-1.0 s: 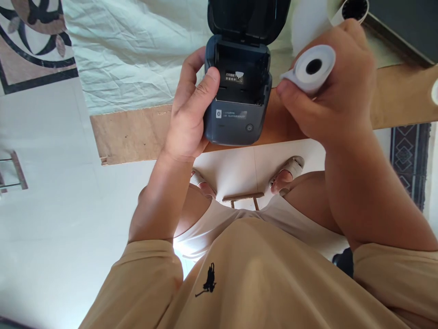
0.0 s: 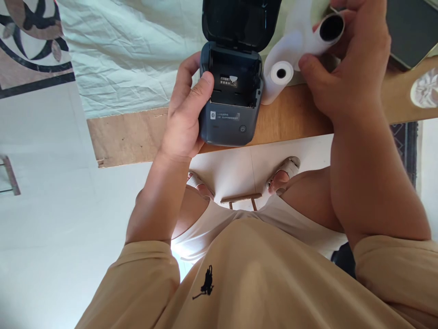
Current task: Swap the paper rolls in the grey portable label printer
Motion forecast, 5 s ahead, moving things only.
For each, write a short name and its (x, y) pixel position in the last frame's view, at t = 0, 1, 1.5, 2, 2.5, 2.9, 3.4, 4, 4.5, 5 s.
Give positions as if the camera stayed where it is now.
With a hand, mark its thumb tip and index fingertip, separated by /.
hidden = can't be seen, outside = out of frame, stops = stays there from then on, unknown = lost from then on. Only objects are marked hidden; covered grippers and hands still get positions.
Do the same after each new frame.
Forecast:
white paper roll with wide black core: (323, 37) (331, 37) (337, 43) (278, 39) (229, 83) (231, 82) (235, 81) (228, 95) (236, 96) hidden
left hand: (210, 63)/(212, 57) (208, 63)/(217, 57) (212, 69)/(216, 57) (212, 71)/(214, 58) (207, 72)/(217, 61) (198, 67)/(212, 48) (207, 79)/(215, 55) (207, 87)/(222, 63) (229, 117)/(222, 59) (227, 117)/(221, 63)
right hand: (307, 77)/(321, 12) (319, 71)/(334, 2) (314, 62)/(320, 34) (317, 26)/(286, 5) (239, 72)/(235, 68) (246, 67)/(250, 50) (244, 90)/(240, 63) (234, 91)/(238, 104) outside/(301, 14) (310, 5)/(279, 20)

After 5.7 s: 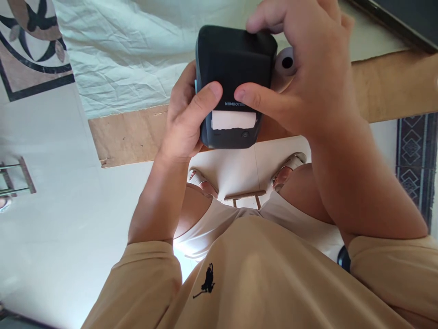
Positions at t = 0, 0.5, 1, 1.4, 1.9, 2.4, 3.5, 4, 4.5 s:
grey portable label printer: (234, 90) (230, 86) (225, 82) (226, 84) (235, 86) stops
white paper roll with wide black core: hidden hidden hidden hidden (238, 75) (235, 77) hidden (339, 21) (368, 13)
left hand: (212, 62)/(228, 64) (179, 43)/(238, 55) (173, 44)/(222, 66) (199, 64)/(213, 78) (200, 41)/(226, 61) (218, 62)/(236, 53) (198, 44)/(229, 59) (181, 33)/(242, 60) (185, 38)/(227, 70)
right hand: (234, 84)/(244, 37) (237, 92)/(244, 33) (229, 99)/(236, 33) (237, 95)/(235, 26) (306, 2)/(298, 58) (260, 60)/(244, 49) unknown

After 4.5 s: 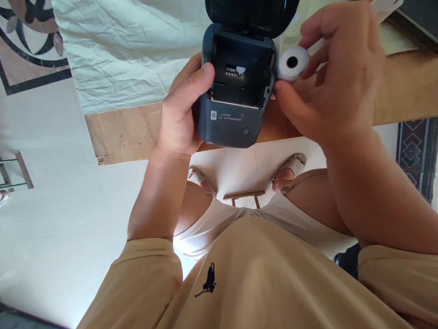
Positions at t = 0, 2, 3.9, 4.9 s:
white paper roll with narrow core: (289, 68) (259, 40) hidden hidden
left hand: (186, 31)/(229, 67) (196, 23)/(234, 53) (230, 91)/(232, 55) (211, 55)/(230, 66)
right hand: (280, 94)/(293, 49) (253, 67)/(251, 32) unknown

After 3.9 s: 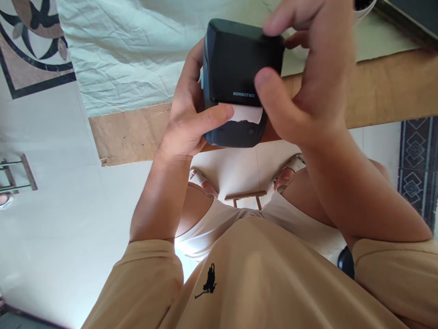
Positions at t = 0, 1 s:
left hand: (232, 92)/(234, 56) (213, 57)/(231, 67)

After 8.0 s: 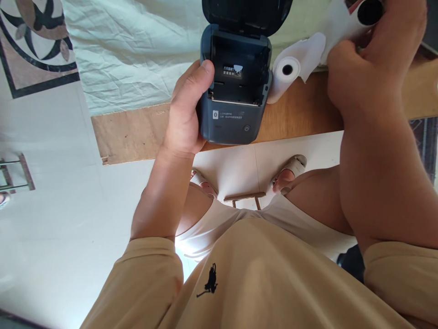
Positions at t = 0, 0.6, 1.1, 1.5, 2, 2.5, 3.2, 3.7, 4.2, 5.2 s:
white paper roll with wide black core: (355, 22) (353, 16) (300, 35) (250, 53) (235, 75) (235, 86) hidden hidden hidden hidden
left hand: (218, 46)/(223, 81) (215, 37)/(221, 83) (208, 32)/(226, 79) unknown
right hand: (342, 56)/(341, 6) (345, 47)/outside unknown

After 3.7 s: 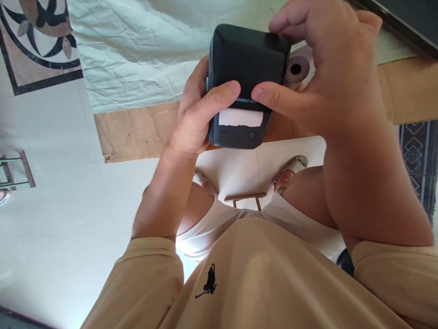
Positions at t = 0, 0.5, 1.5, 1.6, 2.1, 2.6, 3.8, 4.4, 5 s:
grey portable label printer: (245, 87) (243, 89) (243, 88) (243, 88) (245, 82) (242, 76) (242, 80) stops
left hand: (231, 66)/(244, 68) (228, 65)/(239, 76) (219, 54)/(237, 73) (220, 55)/(239, 71) (206, 47)/(237, 67) (198, 44)/(239, 21) (197, 49)/(240, 28) (197, 48)/(250, 50) (198, 52)/(238, 33)
right hand: (256, 82)/(265, 41) (251, 82)/(260, 44) (254, 83)/(258, 49) (254, 84)/(258, 49) (257, 86)/(262, 45) (258, 78)/(261, 38) stops

